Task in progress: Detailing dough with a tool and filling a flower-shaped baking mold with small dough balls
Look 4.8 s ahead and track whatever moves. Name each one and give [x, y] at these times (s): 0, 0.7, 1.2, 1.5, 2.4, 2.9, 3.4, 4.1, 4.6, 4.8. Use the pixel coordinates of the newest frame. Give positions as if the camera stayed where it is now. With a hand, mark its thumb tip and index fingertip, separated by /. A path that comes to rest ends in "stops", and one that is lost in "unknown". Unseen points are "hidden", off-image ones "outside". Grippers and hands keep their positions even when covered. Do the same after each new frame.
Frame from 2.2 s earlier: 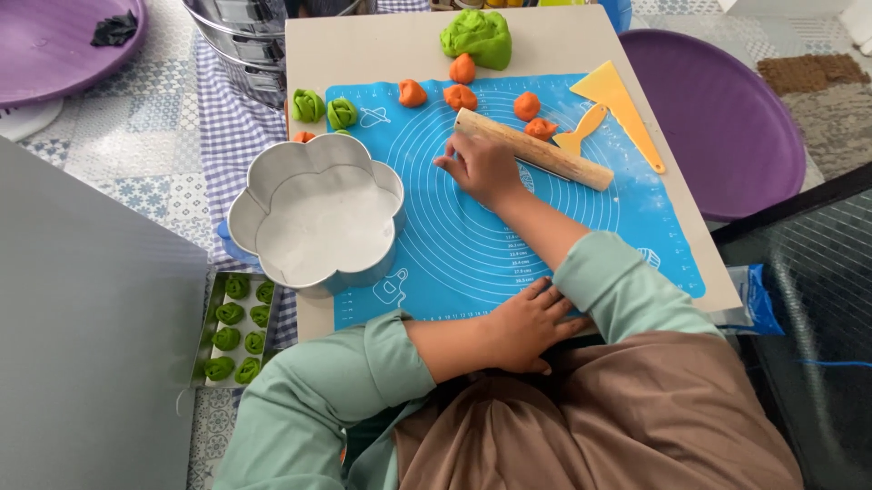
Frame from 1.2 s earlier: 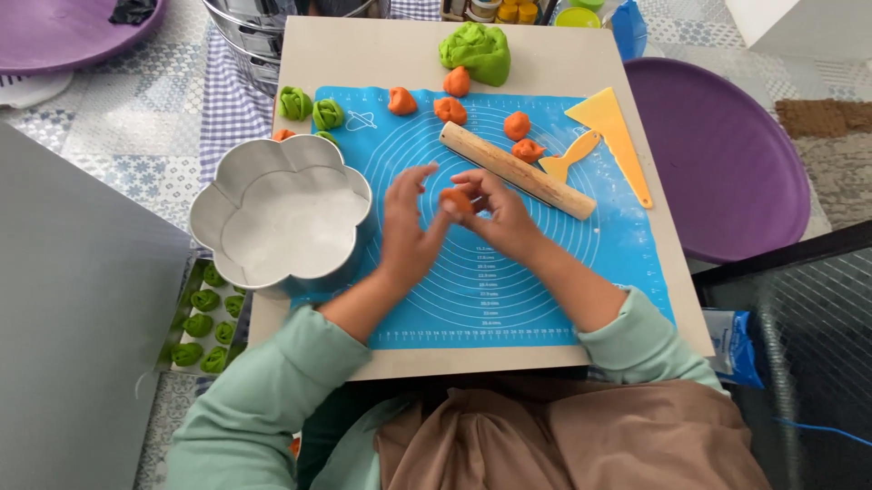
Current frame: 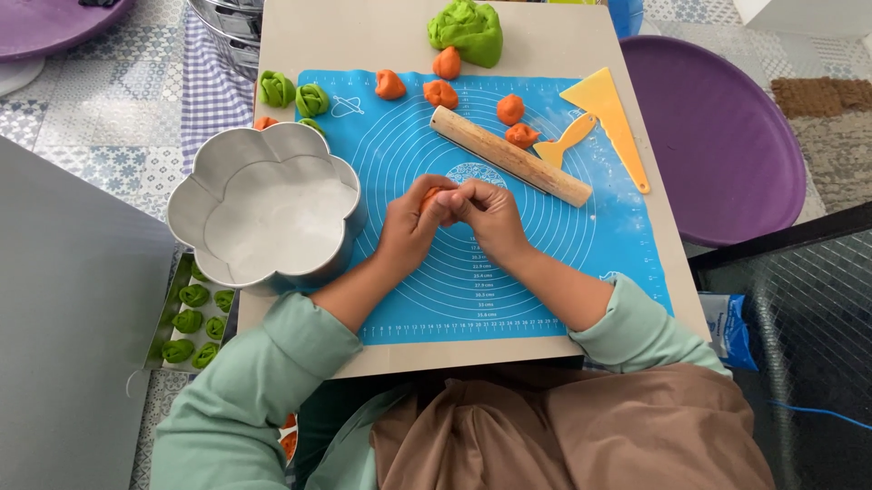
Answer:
small orange dough ball: [432, 199] [418, 184] [429, 193] [440, 185] [456, 179] [438, 197] [439, 204] [451, 213] [436, 206] [433, 206]
left hand: [447, 190]/[456, 181] [404, 177]/[424, 163] [410, 175]/[441, 173] [419, 191]/[426, 154] [455, 208]/[446, 162] [453, 205]/[444, 163] [431, 195]/[447, 169] [441, 197]/[469, 195] [428, 203]/[452, 185] [432, 196]/[449, 187]
right hand: [448, 195]/[444, 201] [462, 174]/[452, 171] [435, 208]/[439, 181] [455, 189]/[455, 157] [444, 192]/[446, 150] [443, 201]/[433, 175] [443, 207]/[438, 175] [477, 192]/[434, 169] [441, 200]/[430, 167] [440, 200]/[432, 167]

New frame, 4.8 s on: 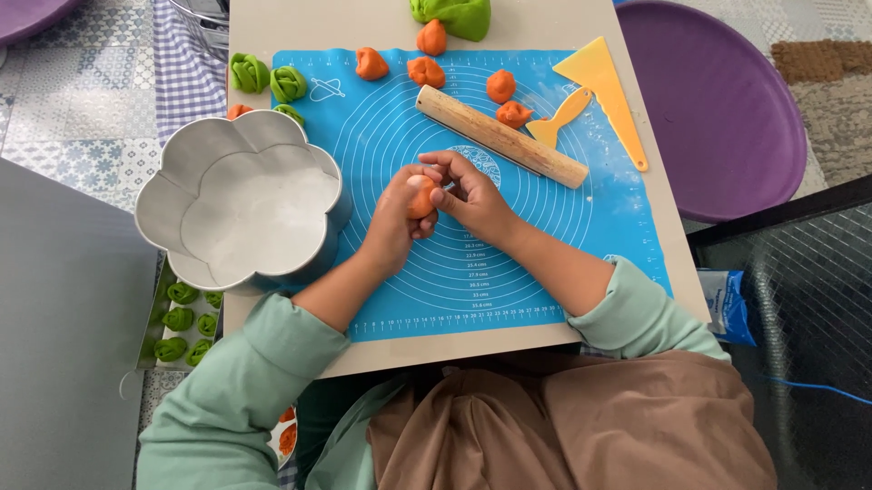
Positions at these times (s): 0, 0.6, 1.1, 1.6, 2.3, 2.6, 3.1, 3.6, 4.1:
left hand: [421, 185]/[438, 175] [411, 187]/[431, 177] [406, 173]/[422, 167] [403, 177]/[427, 170] [426, 180]/[452, 188] [409, 171]/[438, 187] [411, 184]/[435, 173] [405, 179]/[429, 172] [402, 176]/[425, 179]
right hand: [429, 190]/[420, 155] [441, 174]/[426, 153] [436, 176]/[424, 153] [417, 204]/[416, 161] [424, 203]/[429, 144] [421, 205]/[423, 151] [425, 192]/[423, 151] stops

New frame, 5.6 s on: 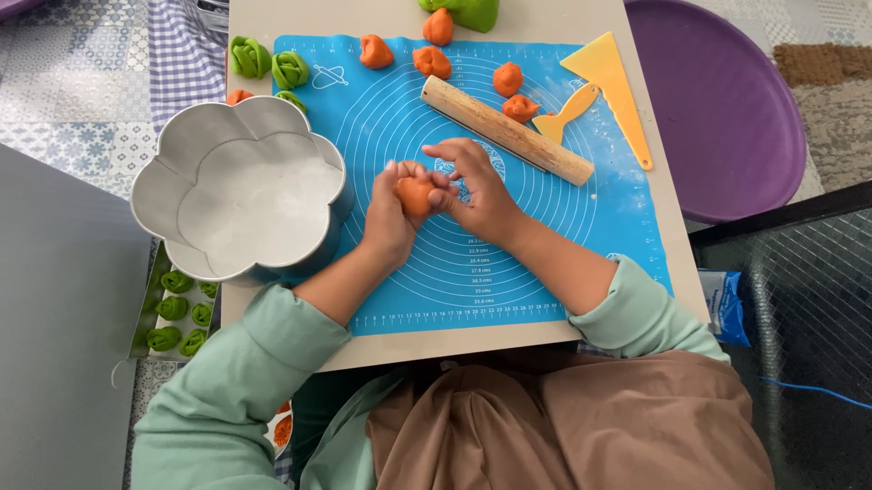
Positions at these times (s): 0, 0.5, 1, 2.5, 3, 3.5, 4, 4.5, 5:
small orange dough ball: [414, 196] [427, 197] [416, 192] [416, 184] [432, 191] [450, 199] [423, 193] [403, 210] [408, 202]
left hand: [394, 157]/[425, 181] [415, 162]/[441, 177] [409, 168]/[427, 170] [408, 156]/[434, 163] [403, 177]/[480, 185] [437, 186]/[444, 165] [402, 167]/[427, 174] [384, 156]/[414, 210] [390, 167]/[421, 186]
right hand: [424, 199]/[422, 149] [432, 190]/[425, 145] [431, 184]/[427, 146] [441, 195]/[436, 142] [445, 201]/[442, 197] [463, 188]/[450, 201] [416, 215]/[429, 188] [445, 211]/[432, 183] [440, 219]/[431, 179]

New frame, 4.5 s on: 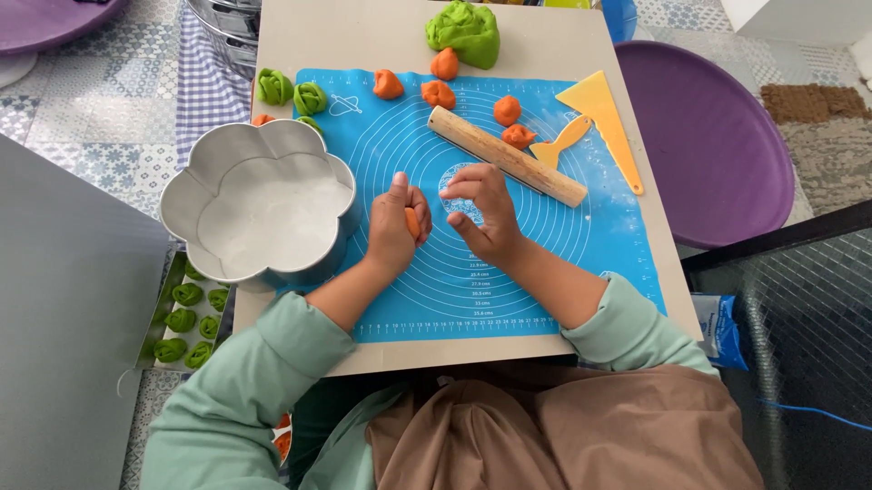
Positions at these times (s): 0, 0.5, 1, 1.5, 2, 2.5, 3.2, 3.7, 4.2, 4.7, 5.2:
small orange dough ball: [411, 222] [416, 215] [431, 201] [435, 223] [434, 217] [441, 203] [451, 183] [499, 187] [457, 185] [431, 197] [447, 207]
left hand: [395, 172]/[422, 223] [400, 183]/[428, 201] [411, 185]/[422, 176] [423, 188]/[444, 227] [433, 177]/[444, 222] [424, 179]/[430, 229] [445, 209]/[418, 157] [454, 223]/[473, 196] [440, 196]/[441, 180] [426, 192]/[441, 178] [455, 212]/[457, 188]
right hand: [450, 221]/[439, 197] [445, 228]/[438, 193] [422, 224]/[439, 198] [422, 251]/[444, 210] [438, 247]/[439, 200] [445, 233]/[442, 196] [451, 199]/[443, 164] [519, 149]/[498, 199] [458, 198]/[453, 176] [430, 217]/[437, 203] [458, 192]/[447, 191]

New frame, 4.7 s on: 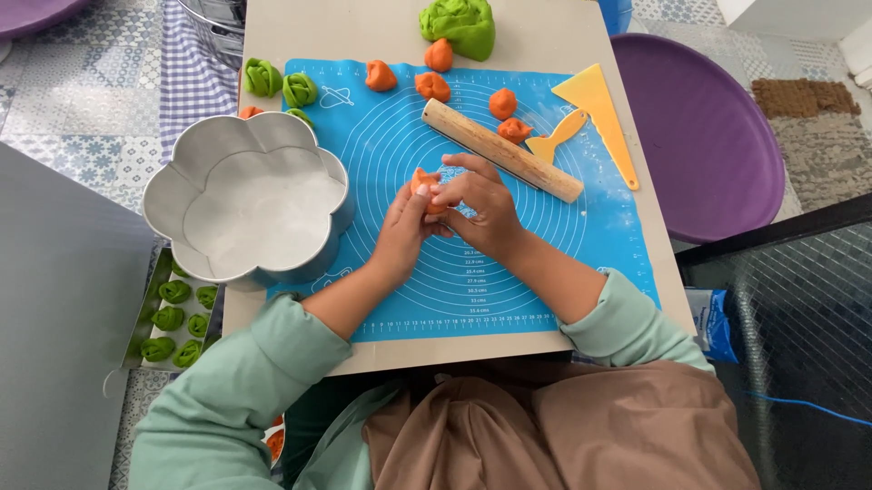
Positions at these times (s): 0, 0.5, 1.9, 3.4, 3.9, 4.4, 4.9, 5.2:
small orange dough ball: [426, 193] [443, 204] [484, 217] [431, 202] [406, 228] [420, 227] [409, 227] [428, 225]
left hand: [421, 188]/[436, 173] [451, 209]/[453, 184] [394, 194]/[428, 168] [430, 201]/[432, 177] [406, 180]/[419, 201] [419, 190]/[437, 193] [400, 178]/[423, 206] [402, 208]/[434, 171]
right hand: [426, 214]/[433, 199] [455, 188]/[443, 187] [516, 208]/[481, 226] [426, 208]/[442, 213] [417, 252]/[422, 209] [406, 247]/[435, 238] [419, 234]/[442, 231] [412, 237]/[441, 227]

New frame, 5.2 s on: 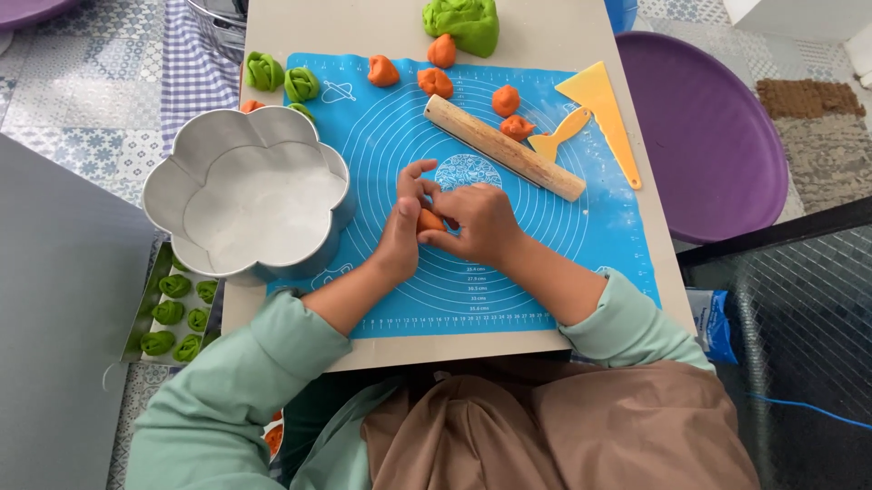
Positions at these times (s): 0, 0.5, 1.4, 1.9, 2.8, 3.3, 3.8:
small orange dough ball: [429, 222] [438, 192] [405, 216] [423, 211] [420, 207] [415, 210] [410, 215]
left hand: [403, 204]/[435, 167] [419, 183]/[424, 176] [382, 166]/[407, 211] [400, 197]/[431, 165] [415, 179]/[434, 181] [414, 173]/[439, 201] [383, 176]/[424, 205]
right hand: [413, 234]/[442, 224] [429, 191]/[443, 193] [414, 265]/[423, 218] [411, 238]/[433, 206] [417, 216]/[431, 212] [410, 224]/[442, 208] [419, 256]/[428, 217]

